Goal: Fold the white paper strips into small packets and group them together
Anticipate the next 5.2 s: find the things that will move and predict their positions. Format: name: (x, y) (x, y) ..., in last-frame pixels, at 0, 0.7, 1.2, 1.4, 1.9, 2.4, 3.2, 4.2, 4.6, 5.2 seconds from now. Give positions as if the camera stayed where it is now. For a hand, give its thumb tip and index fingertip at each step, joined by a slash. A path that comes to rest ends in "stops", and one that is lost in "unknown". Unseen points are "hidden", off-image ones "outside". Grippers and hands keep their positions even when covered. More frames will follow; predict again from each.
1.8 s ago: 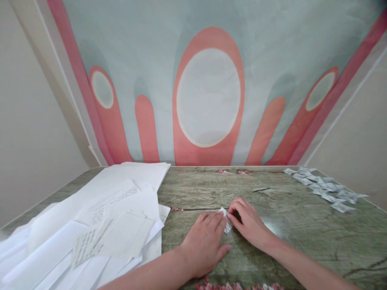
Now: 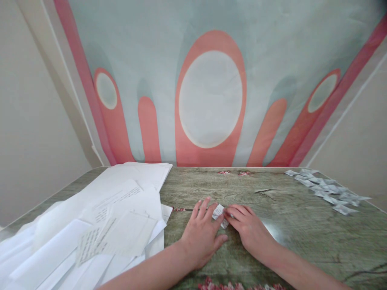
folded white printed paper: (220, 215) (220, 216) (222, 216) (221, 216) (222, 215) (223, 215) (223, 216) (226, 218) (221, 224) (220, 227)
left hand: (228, 237)/(226, 215) (224, 233)/(214, 217) (220, 232)/(214, 216) (220, 231)/(214, 216) (214, 223)/(217, 221) (213, 219)/(219, 218) (212, 218)/(218, 217) (222, 231)/(228, 221) (219, 229)/(224, 212) (220, 231)/(226, 213)
right hand: (231, 224)/(223, 220) (231, 223)/(224, 219) (237, 222)/(230, 222) (238, 221)/(231, 222) (239, 220)/(230, 217) (235, 219)/(227, 214) (236, 220)/(229, 216) (239, 219)/(231, 216) (228, 225)/(231, 223) (226, 225)/(228, 223)

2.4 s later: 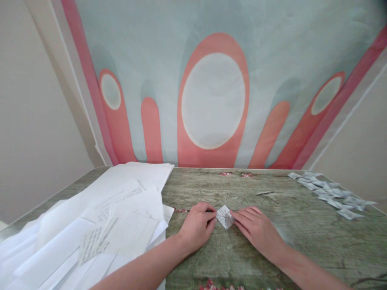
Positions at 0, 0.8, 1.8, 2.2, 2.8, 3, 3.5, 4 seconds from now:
folded white printed paper: (225, 217) (224, 218) (228, 219) (223, 225) (222, 228) (223, 224) (226, 227) (232, 216)
left hand: (215, 220)/(221, 219) (214, 219)/(220, 219) (224, 233)/(230, 223) (221, 231)/(226, 214) (222, 233)/(228, 214) (222, 228)/(227, 210) (223, 223)/(227, 219) (227, 218)/(220, 216)
right hand: (237, 221)/(229, 215) (238, 222)/(231, 218) (241, 221)/(233, 217) (229, 227)/(233, 225) (228, 227)/(230, 225) (231, 223)/(229, 223) (233, 223)/(233, 228) (232, 226)/(229, 223)

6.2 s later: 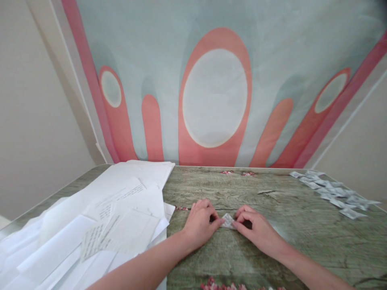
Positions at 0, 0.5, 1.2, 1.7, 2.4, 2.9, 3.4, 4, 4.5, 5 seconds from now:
folded white printed paper: (227, 221) (227, 221) (228, 221) (229, 218) (231, 237) (229, 237) (232, 238) (225, 240) stops
left hand: (223, 221)/(218, 223) (221, 221)/(218, 218) (221, 224)/(227, 223) (230, 238)/(230, 220) (235, 267)/(233, 241) (241, 278)/(236, 249) (240, 277)/(235, 250) (234, 268)/(235, 245) (230, 265)/(227, 248) (224, 259)/(221, 251)
right hand: (234, 223)/(240, 231) (234, 223)/(238, 226) (235, 223)/(231, 221) (238, 225)/(231, 227) (246, 258)/(229, 246) (241, 255)/(231, 248) (253, 253)/(241, 246) (242, 255)/(228, 245) stops

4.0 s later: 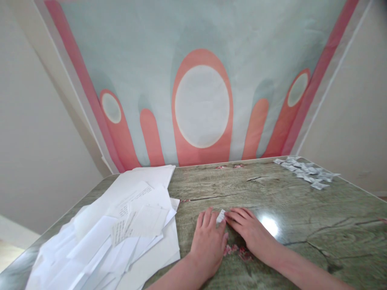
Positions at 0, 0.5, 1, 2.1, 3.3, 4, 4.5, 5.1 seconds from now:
folded white printed paper: (221, 217) (221, 216) (222, 217) (224, 220) (230, 224) (227, 226) stops
left hand: (228, 234)/(228, 219) (225, 232)/(222, 223) (220, 230)/(218, 226) (222, 226)/(227, 217) (232, 237)/(230, 220) (222, 228)/(230, 218) (222, 231)/(226, 229) (225, 235)/(225, 235)
right hand: (234, 226)/(223, 221) (232, 226)/(223, 221) (233, 226)/(224, 222) (234, 225)/(227, 220) (234, 230)/(228, 217) (236, 226)/(228, 223) (234, 232)/(224, 227) (233, 236)/(226, 232)

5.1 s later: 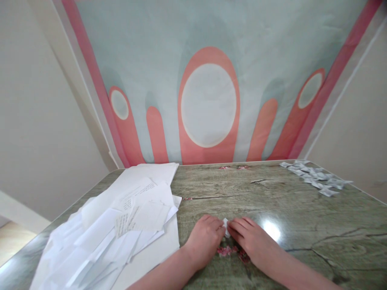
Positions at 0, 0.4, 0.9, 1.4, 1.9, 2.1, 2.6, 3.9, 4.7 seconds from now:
left hand: (226, 235)/(225, 235) (226, 241)/(226, 238) (229, 254)/(229, 239) (224, 233)/(226, 232) (225, 229)/(226, 230) (224, 227)/(226, 228) (222, 223)/(225, 219) (221, 221)/(221, 222) (221, 221)/(221, 220)
right hand: (234, 237)/(227, 232) (234, 239)/(227, 233) (237, 243)/(224, 233) (232, 233)/(229, 234) (233, 230)/(228, 232) (233, 228)/(229, 231) (233, 223)/(231, 228) (233, 223)/(229, 220) (234, 225)/(222, 221)

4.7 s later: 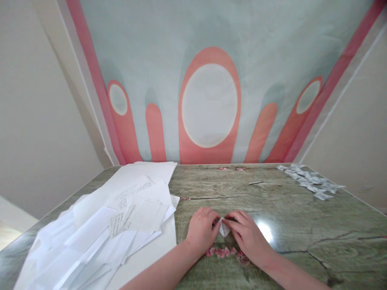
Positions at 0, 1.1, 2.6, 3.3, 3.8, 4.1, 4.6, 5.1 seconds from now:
left hand: (220, 223)/(220, 221) (234, 248)/(225, 221) (232, 244)/(229, 227) (226, 243)/(222, 228) (221, 244)/(219, 231) (223, 242)/(221, 231) (219, 230)/(221, 231) (223, 234)/(225, 217)
right hand: (232, 226)/(221, 223) (231, 237)/(223, 227) (235, 233)/(228, 228) (236, 233)/(230, 228) (237, 233)/(230, 229) (237, 233)/(229, 233) (236, 231)/(228, 228) (234, 230)/(228, 227)

